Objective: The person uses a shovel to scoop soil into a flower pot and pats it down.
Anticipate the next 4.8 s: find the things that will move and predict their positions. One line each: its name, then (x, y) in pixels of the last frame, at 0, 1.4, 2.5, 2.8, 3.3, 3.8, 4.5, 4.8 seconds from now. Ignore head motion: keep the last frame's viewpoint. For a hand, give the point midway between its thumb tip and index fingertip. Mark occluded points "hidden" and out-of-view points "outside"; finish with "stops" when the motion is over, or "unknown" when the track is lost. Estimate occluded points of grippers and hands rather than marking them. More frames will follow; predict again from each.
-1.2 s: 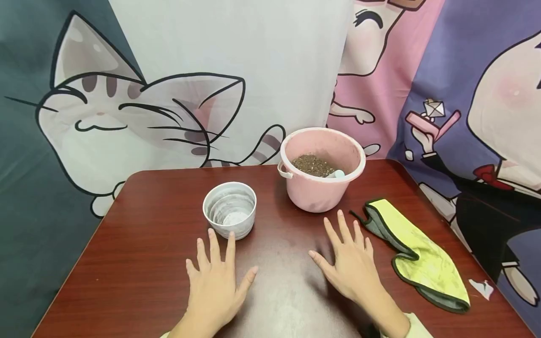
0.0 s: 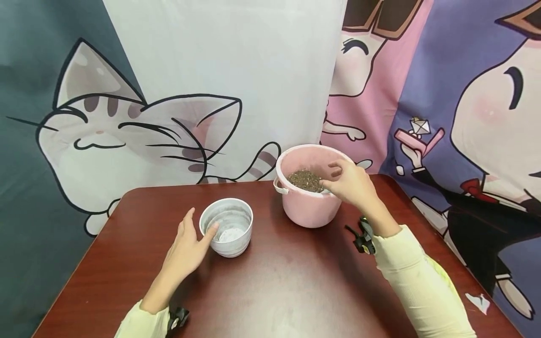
small light blue garden shovel: (325, 192) (323, 185) (320, 179) (318, 180) stops
left hand: (201, 214) (205, 218) (209, 220) (208, 219) (208, 219) (211, 222) stops
right hand: (324, 173) (328, 174) (323, 164) (318, 166) (318, 166) (319, 162) (323, 161) (324, 159)

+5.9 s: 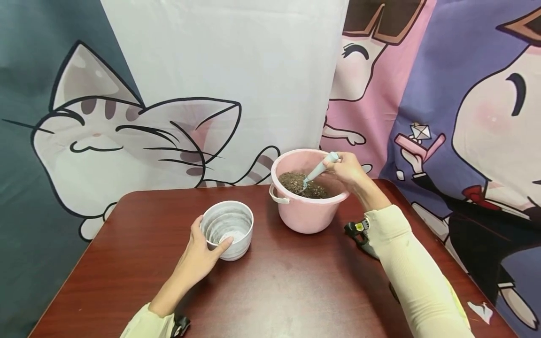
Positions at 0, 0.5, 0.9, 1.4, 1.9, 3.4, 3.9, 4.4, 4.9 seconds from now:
small light blue garden shovel: (310, 177) (309, 178) (311, 177) (310, 177) (309, 177) (324, 172) (325, 166) (317, 165) (301, 170)
left hand: (214, 226) (214, 227) (217, 216) (281, 172) (281, 174) (274, 177) (261, 179) (222, 198) (212, 218)
right hand: (324, 163) (324, 162) (326, 162) (326, 162) (325, 163) (350, 157) (354, 152) (345, 150) (328, 154)

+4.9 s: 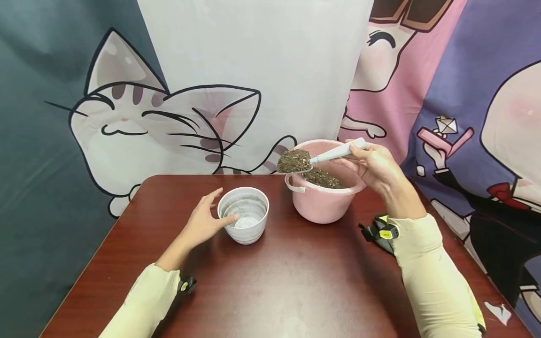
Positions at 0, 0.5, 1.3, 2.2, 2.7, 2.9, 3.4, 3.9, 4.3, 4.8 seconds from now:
small light blue garden shovel: (319, 159) (293, 175) (272, 189) (272, 194) (272, 190) (272, 192) (282, 186) (306, 167) (332, 158) (346, 159)
left hand: (229, 202) (229, 209) (229, 209) (228, 210) (229, 209) (229, 210) (232, 201) (247, 181) (272, 168) (298, 163)
right hand: (347, 143) (318, 159) (290, 174) (280, 179) (281, 172) (283, 175) (300, 170) (331, 150) (359, 145) (371, 148)

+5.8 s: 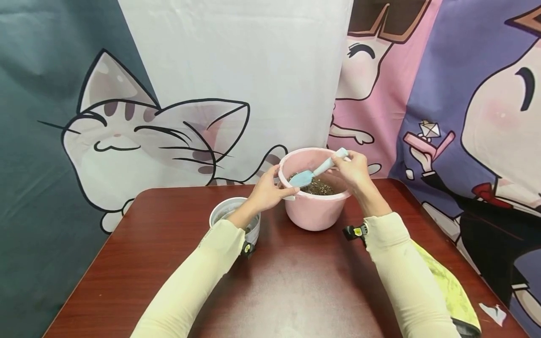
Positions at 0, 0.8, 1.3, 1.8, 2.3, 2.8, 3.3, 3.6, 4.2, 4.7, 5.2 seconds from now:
left hand: (289, 176) (288, 177) (288, 177) (288, 177) (288, 178) (288, 178) (288, 178) (288, 178) (288, 177) (288, 176) (245, 186)
right hand: (334, 156) (339, 155) (338, 156) (336, 160) (332, 162) (327, 164) (328, 160) (333, 155) (336, 153) (339, 153) (350, 153)

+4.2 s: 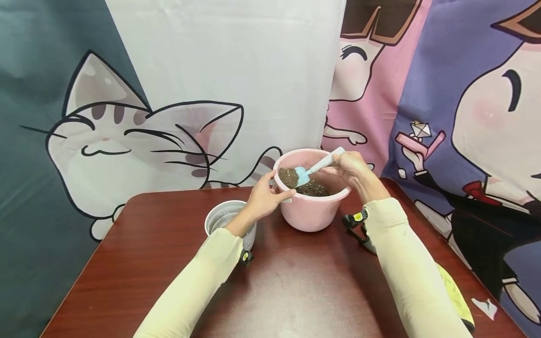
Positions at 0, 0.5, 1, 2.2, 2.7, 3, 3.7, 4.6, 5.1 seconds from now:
small light blue garden shovel: (310, 171) (312, 169) (321, 167) (323, 163) (301, 171) (284, 179) (263, 193) (268, 189) (299, 167)
left hand: (284, 179) (284, 178) (240, 189) (216, 227) (216, 227) (216, 227) (216, 226) (216, 226) (229, 206)
right hand: (331, 154) (334, 154) (345, 154) (351, 150) (328, 154) (309, 158) (282, 173) (288, 168) (325, 150)

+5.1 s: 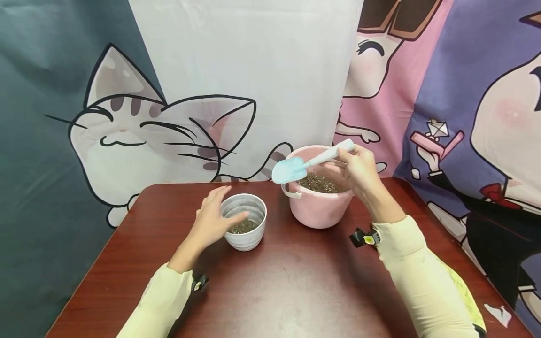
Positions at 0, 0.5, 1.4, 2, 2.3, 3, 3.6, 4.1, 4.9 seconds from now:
small light blue garden shovel: (310, 163) (338, 159) (339, 166) (338, 168) (334, 171) (325, 175) (318, 178) (317, 178) (320, 170)
left hand: (239, 200) (274, 174) (302, 176) stops
right hand: (337, 147) (364, 145) (356, 151) (354, 153) (347, 156) unknown

